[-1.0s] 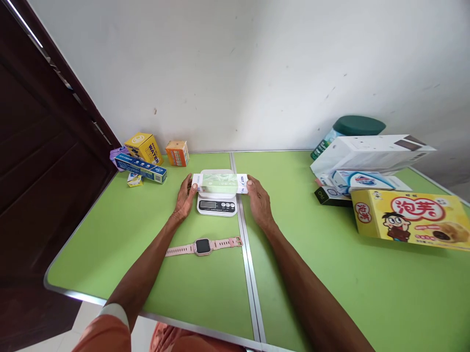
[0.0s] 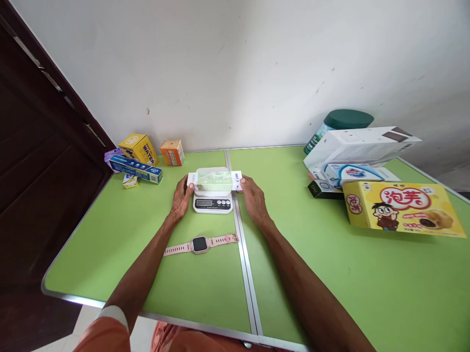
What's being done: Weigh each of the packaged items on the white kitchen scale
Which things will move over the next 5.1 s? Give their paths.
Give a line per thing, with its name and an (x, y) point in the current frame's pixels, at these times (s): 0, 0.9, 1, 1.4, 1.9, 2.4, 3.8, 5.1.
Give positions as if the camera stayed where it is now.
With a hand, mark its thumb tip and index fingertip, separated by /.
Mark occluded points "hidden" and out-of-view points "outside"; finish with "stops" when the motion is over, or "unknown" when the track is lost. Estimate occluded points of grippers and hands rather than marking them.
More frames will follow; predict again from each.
long pale green and white box: (214, 181) (214, 181) (215, 181) (215, 181) (214, 181) (214, 180) (214, 179) (329, 218)
left hand: (192, 183)/(192, 176) (193, 184)/(191, 175) (193, 184)/(191, 176) (196, 184)/(191, 175) (200, 187)/(192, 175) (200, 187)/(191, 175) (201, 188)/(192, 175) (294, 232)/(272, 213)
right hand: (243, 178)/(234, 177) (241, 179)/(234, 177) (241, 179)/(234, 177) (239, 179)/(234, 177) (239, 179)/(233, 177) (240, 179)/(233, 177) (239, 179)/(233, 177) (399, 223)/(364, 221)

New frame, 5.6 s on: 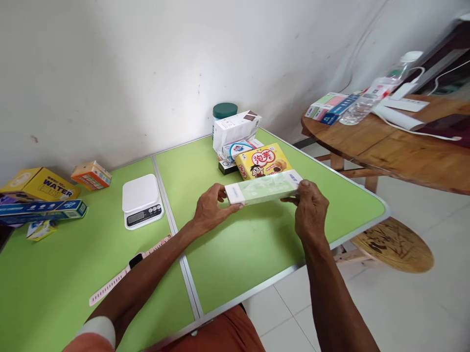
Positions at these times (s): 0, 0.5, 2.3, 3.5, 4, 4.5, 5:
long pale green and white box: (264, 189) (252, 130) (257, 138) stops
blue toothpaste box: (41, 211) (41, 211) (55, 215) (140, 191) stops
left hand: (242, 207)/(227, 195) (238, 144)/(225, 140) (18, 205)/(23, 205) (113, 198)/(114, 193) (94, 205)/(115, 203) (94, 205)/(114, 209) (97, 205)/(112, 212)
right hand: (303, 179)/(287, 187) (278, 111)/(270, 125) (82, 221)/(79, 211) (153, 190)/(161, 172) (173, 176)/(171, 182) (171, 177)/(170, 185) (171, 177)/(171, 186)

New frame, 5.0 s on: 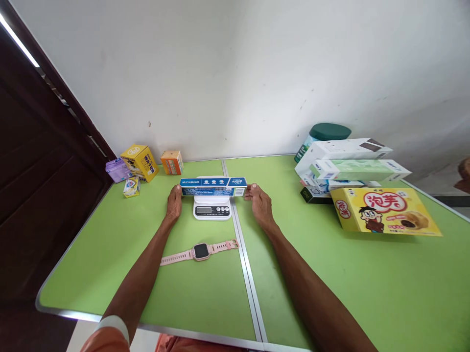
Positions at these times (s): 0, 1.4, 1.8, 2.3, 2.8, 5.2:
blue toothpaste box: (213, 187) (214, 187) (213, 186) (212, 186) (212, 186) (359, 176)
left hand: (179, 184)/(183, 195) (180, 185)/(184, 192) (180, 184)/(185, 192) (182, 184)/(185, 193) (182, 184)/(185, 193) (327, 188)/(315, 181)
right hand: (254, 183)/(242, 191) (249, 184)/(243, 193) (248, 184)/(243, 193) (246, 188)/(242, 192) (245, 190)/(241, 192) unknown

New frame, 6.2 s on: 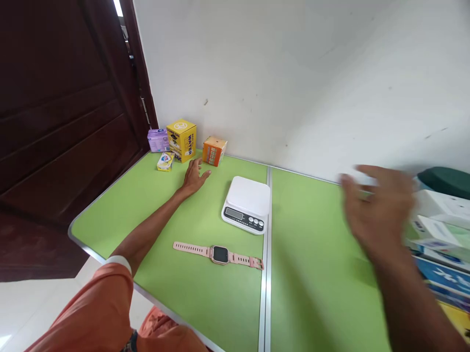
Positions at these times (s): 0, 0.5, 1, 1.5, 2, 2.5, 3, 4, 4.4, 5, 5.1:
small orange box: (214, 151) (214, 148) (220, 152) (264, 180) (261, 184) stops
left hand: (209, 169)/(204, 157) (215, 165)/(206, 151) (219, 163)/(213, 150) (255, 192)/(247, 173) (252, 195)/(242, 175) (230, 180)/(225, 170) (227, 178)/(227, 175) (232, 180)/(232, 183) (236, 184)/(231, 181) stops
right hand: (312, 166)/(316, 158) (204, 149)/(223, 138) (216, 157)/(228, 146) (259, 187)/(272, 169) (261, 190)/(275, 167) (296, 204)/(285, 200) (294, 206)/(282, 206) (282, 209)/(279, 206) stops

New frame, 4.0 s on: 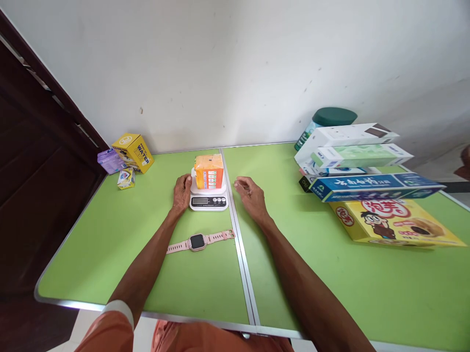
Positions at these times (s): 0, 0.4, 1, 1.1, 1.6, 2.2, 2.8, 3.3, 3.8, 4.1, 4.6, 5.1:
right hand: (234, 184)/(234, 182) (234, 185)/(234, 182) (234, 185)/(234, 183) (234, 185)/(234, 183) (234, 185)/(234, 182) (235, 185)/(235, 182) (235, 186)/(234, 183) (235, 186)/(234, 182) (235, 185)/(234, 182) (235, 186)/(234, 182) (234, 184)/(233, 182) (223, 186)/(221, 177)

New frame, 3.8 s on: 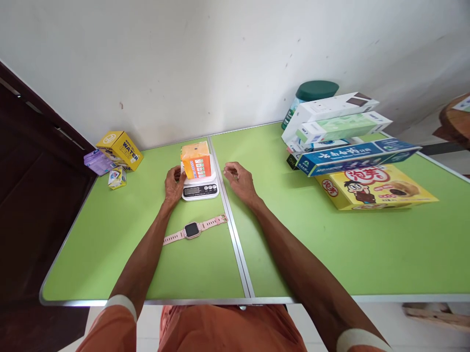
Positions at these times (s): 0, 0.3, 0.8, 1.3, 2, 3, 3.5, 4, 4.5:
small orange box: (196, 160) (196, 160) (196, 160) (197, 160) (203, 159) (412, 212) (427, 196) hidden hidden
left hand: (186, 170)/(182, 168) (186, 170)/(182, 169) (186, 170)/(182, 169) (176, 169)/(181, 165) (207, 171)/(191, 165) (381, 229)/(357, 198) (378, 220)/(384, 183) (237, 202)/(235, 186) (127, 183)/(99, 179)
right hand: (224, 172)/(223, 169) (224, 172)/(223, 170) (223, 171)/(223, 169) (212, 174)/(210, 166) (207, 172)/(207, 161) (428, 229)/(414, 218) (453, 213)/(440, 201) unknown

